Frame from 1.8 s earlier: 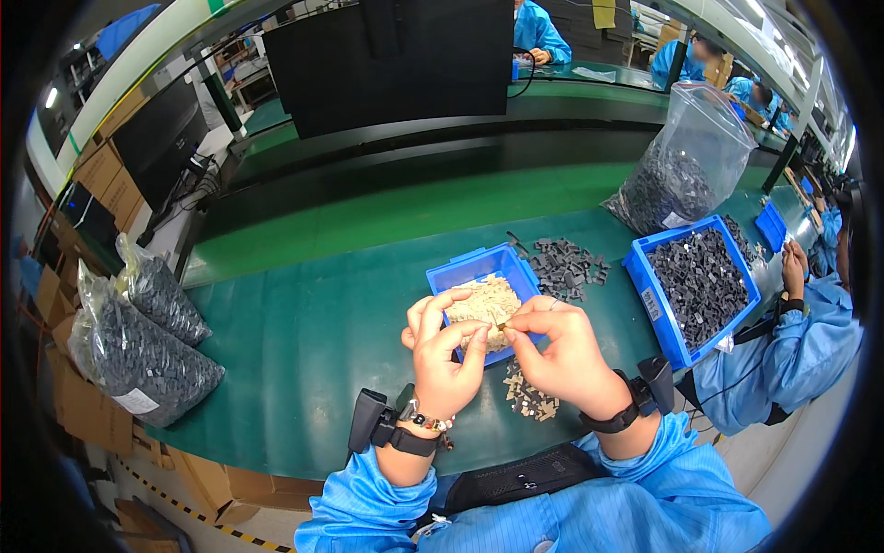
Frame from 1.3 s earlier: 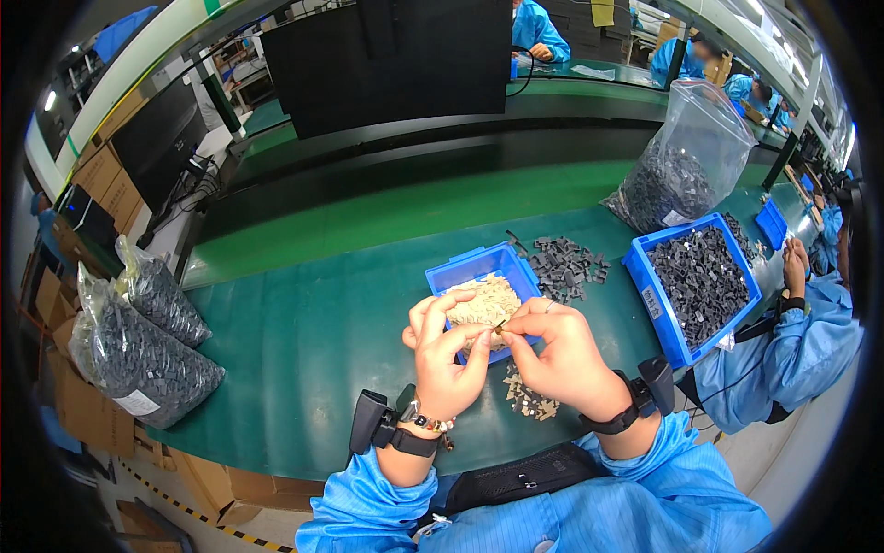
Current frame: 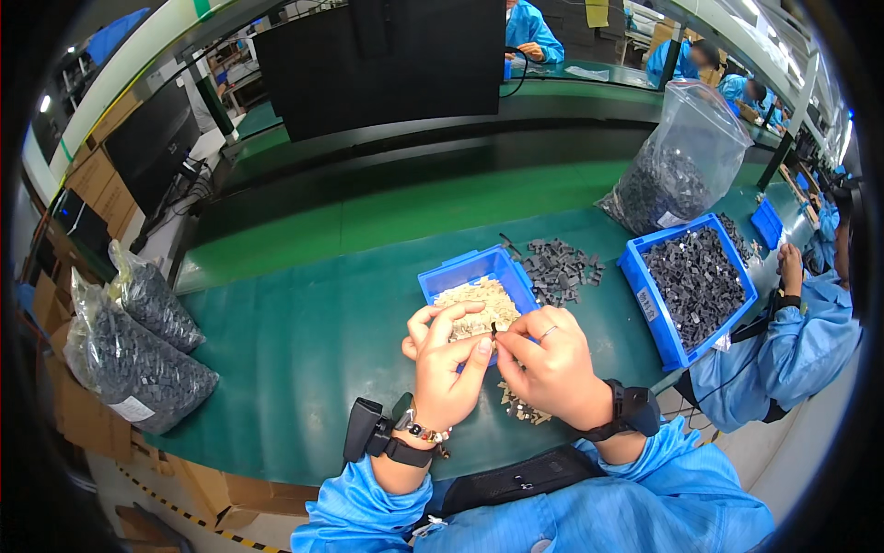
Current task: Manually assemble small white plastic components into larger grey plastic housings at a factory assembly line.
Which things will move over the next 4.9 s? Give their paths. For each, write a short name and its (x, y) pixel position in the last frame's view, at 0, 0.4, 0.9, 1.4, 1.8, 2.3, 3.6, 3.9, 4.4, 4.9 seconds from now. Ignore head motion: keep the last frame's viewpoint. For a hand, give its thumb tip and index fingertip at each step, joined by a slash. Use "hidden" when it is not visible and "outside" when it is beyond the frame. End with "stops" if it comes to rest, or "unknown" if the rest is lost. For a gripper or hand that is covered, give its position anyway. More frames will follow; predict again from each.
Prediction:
small black adhesive pad: (493, 329) (501, 338) (531, 266) (524, 264) hidden hidden hidden hidden hidden hidden
small black adhesive pad: hidden hidden hidden hidden hidden hidden (518, 356) (517, 357) (509, 348) (485, 331)
left hand: (492, 343)/(492, 342) (497, 350)/(502, 342) (454, 330)/(434, 291) (459, 329)/(429, 293) (460, 333)/(431, 296) (460, 327)/(430, 287) (510, 368)/(513, 360) (509, 367)/(511, 363) (500, 359)/(507, 355) (479, 341)/(480, 338)
right hand: (502, 350)/(503, 342) (511, 339)/(512, 333) (533, 265)/(540, 277) (521, 265)/(533, 278) (554, 252)/(555, 248) (553, 388)/(550, 379) (530, 360)/(526, 355) (527, 366)/(525, 360) (517, 353)/(515, 346) (496, 338)/(489, 331)

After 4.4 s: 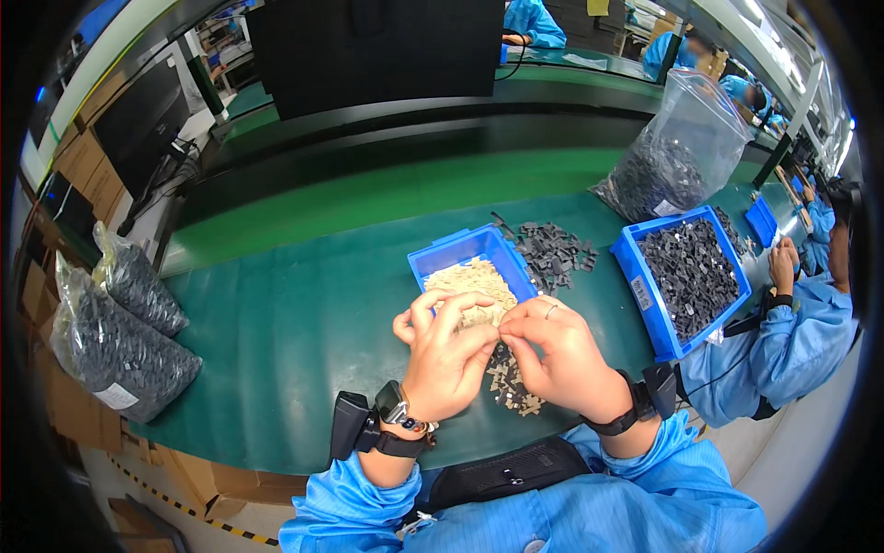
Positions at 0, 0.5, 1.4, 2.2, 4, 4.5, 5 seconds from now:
small black adhesive pad: (499, 333) (474, 316) (473, 314) (475, 315) (481, 321) (511, 312) (540, 361)
left hand: (489, 345)/(496, 340) (467, 325)/(468, 322) (469, 323)/(471, 319) (466, 322)/(467, 319) (473, 328)/(473, 324) (449, 326)/(453, 316) (528, 363)/(539, 374)
right hand: (507, 339)/(505, 332) (486, 323)/(478, 315) (491, 328)/(477, 314) (498, 315)/(488, 301) (492, 326)/(489, 324) (524, 319)/(520, 312) (561, 370)/(554, 362)

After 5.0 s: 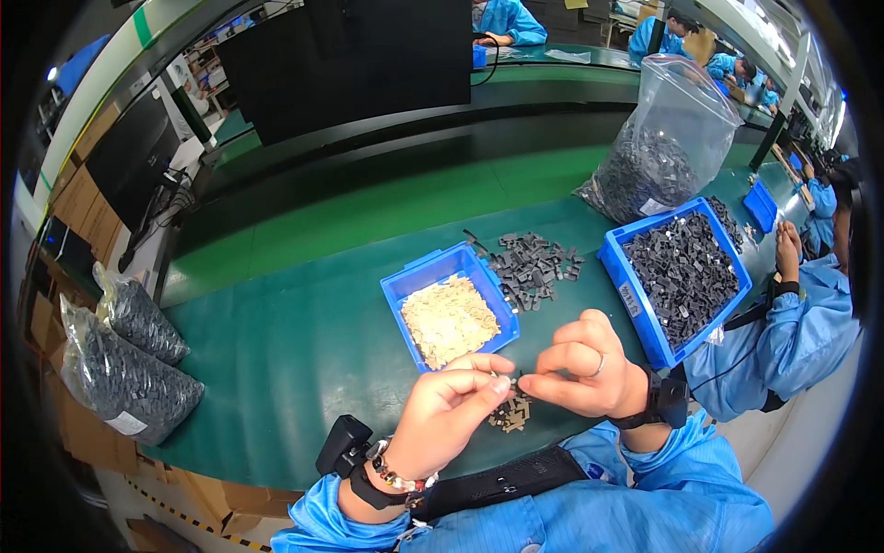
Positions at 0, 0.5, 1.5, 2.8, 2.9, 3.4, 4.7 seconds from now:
small black adhesive pad: (514, 382) (541, 377) (558, 271) (543, 382) (542, 381) hidden hidden
grey plastic housing: hidden hidden (562, 299) (534, 392) (533, 392) (542, 409) hidden
left hand: (501, 384)/(514, 394) (528, 395)/(534, 386) (516, 394)/(517, 384) (509, 395)/(524, 387) (508, 396)/(523, 388) (527, 402)/(535, 398) (509, 389)/(511, 380)
right hand: (538, 389)/(526, 383) (544, 387)/(545, 384) (562, 310)/(561, 270) (543, 397)/(541, 395) (541, 398)/(539, 396) (553, 398)/(559, 393) (572, 295)/(572, 293)

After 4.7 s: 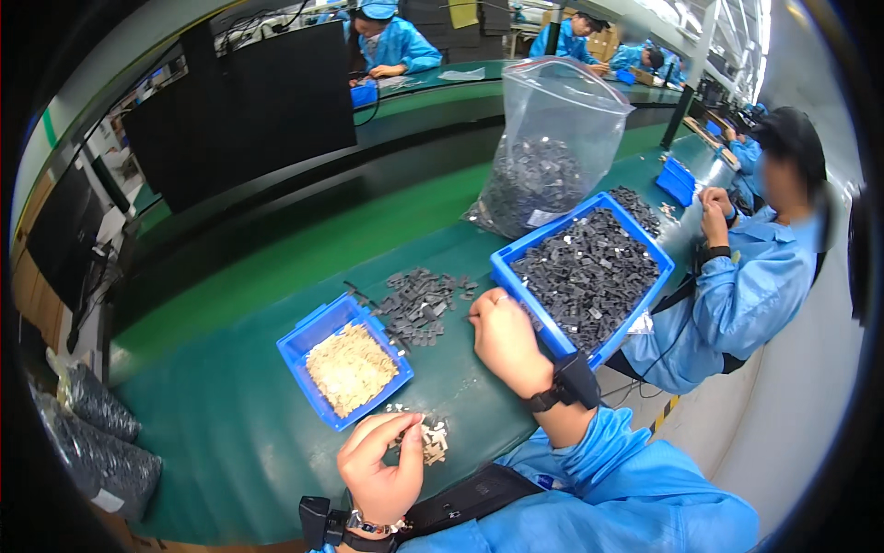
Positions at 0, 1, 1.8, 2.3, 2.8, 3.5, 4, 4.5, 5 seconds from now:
grey plastic housing: hidden (422, 427) (419, 423) (417, 420) (423, 422) (430, 428) (447, 444) hidden hidden
small black adhesive pad: hidden hidden (421, 374) (426, 408) (432, 411) (440, 415) hidden hidden hidden
left hand: (412, 427)/(412, 418) (407, 436)/(410, 426) (393, 421)/(396, 416) (397, 425)/(402, 421) (404, 424)/(407, 422) (413, 431)/(417, 429) (443, 439)/(442, 438) (448, 438)/(442, 425) (425, 437)/(428, 427)
right hand: (475, 319)/(475, 317) (435, 425)/(432, 411) (417, 386)/(414, 380) (430, 419)/(419, 415) (434, 419)/(424, 417) (438, 428)/(436, 419) (451, 463)/(443, 439) (493, 384)/(501, 372) (477, 299)/(482, 290)

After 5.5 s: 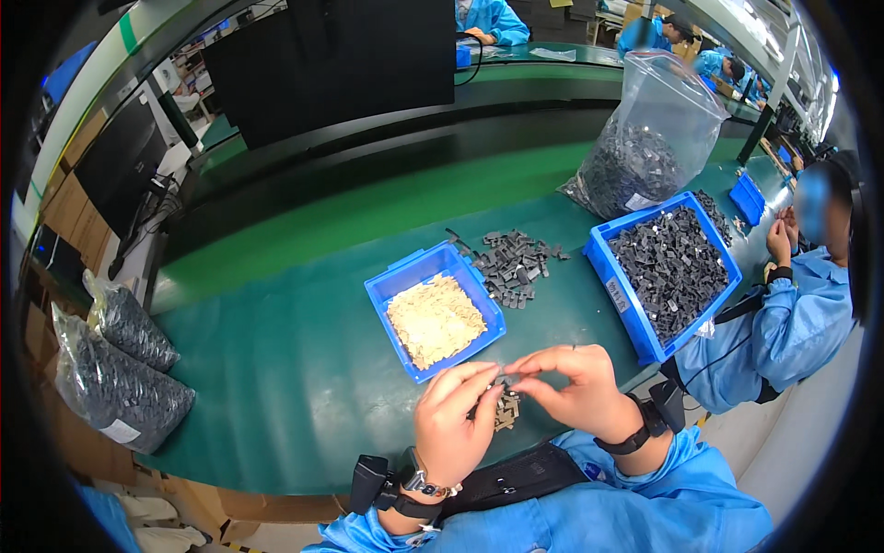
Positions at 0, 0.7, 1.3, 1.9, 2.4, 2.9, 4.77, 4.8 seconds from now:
grey plastic housing: (506, 377) (491, 383) (493, 379) (500, 382) (503, 397) (524, 405) (455, 359) (455, 359)
small black adhesive pad: hidden (494, 288) (507, 367) (510, 371) (507, 389) hidden hidden hidden
left hand: (493, 387)/(493, 368) (475, 391)/(480, 382) (472, 385)/(479, 377) (478, 388)/(487, 379) (487, 396)/(493, 390) (516, 403)/(515, 403) (436, 367)/(442, 360) (436, 367)/(442, 360)
right hand: (515, 386)/(516, 370) (499, 291)/(500, 291) (506, 382)/(499, 377) (511, 384)/(504, 378) (520, 393)/(514, 389) (517, 412)/(520, 396) (494, 263)/(495, 264) (492, 263)/(493, 265)

